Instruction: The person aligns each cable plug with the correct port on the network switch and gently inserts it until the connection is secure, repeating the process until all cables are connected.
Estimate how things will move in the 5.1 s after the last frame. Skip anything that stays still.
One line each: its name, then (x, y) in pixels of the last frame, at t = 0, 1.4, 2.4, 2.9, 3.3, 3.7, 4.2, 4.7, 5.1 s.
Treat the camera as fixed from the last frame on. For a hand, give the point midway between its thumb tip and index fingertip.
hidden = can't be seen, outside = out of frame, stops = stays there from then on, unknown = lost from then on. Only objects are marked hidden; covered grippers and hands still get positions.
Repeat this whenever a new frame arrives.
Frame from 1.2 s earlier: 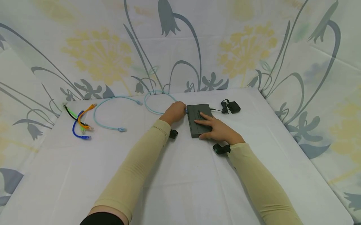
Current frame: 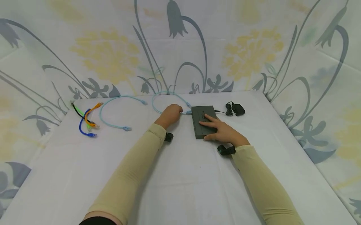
left hand: (183, 111) (167, 118) (151, 120) (140, 119) (134, 121) (132, 124) (127, 127) (129, 127) (133, 124)

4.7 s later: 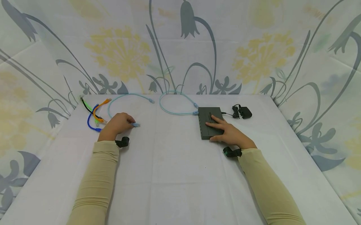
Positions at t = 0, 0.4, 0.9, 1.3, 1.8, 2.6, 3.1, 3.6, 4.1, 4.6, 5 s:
light blue ethernet cable: (112, 101) (113, 102) (116, 103) (121, 103) (127, 103) (136, 102) (141, 102) (146, 101) stops
left hand: (136, 124) (140, 122) (147, 120) (157, 119) (166, 120) (177, 119) (183, 119) (187, 118) (190, 117) (192, 116) (194, 116)

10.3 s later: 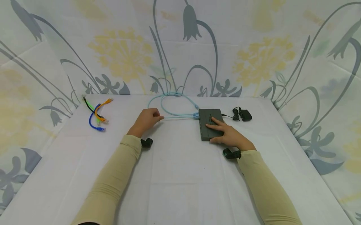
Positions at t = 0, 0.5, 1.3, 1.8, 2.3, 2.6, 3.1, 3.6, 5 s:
left hand: (164, 118) (155, 117) (142, 115) (132, 115) (122, 115) (118, 115) (113, 118) (109, 119) (116, 117)

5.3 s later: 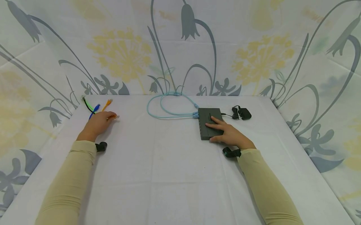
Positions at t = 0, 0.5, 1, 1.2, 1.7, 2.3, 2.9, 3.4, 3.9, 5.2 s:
short orange ethernet cable: (103, 111) (109, 110) (113, 111) (115, 111) (119, 110) (124, 110) (130, 110) (137, 110) (143, 110) (160, 109)
left hand: (118, 117) (125, 117) (131, 117) (132, 118) (136, 118) (140, 119) (147, 120) (153, 119) (160, 120) (175, 120)

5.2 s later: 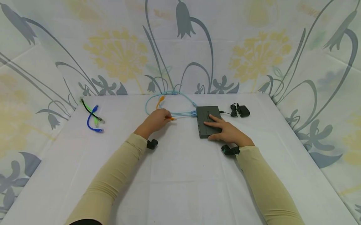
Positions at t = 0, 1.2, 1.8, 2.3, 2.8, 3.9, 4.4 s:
short orange ethernet cable: (157, 108) (168, 109) (173, 109) stops
left hand: (173, 119) (185, 119) (190, 118) (191, 118) stops

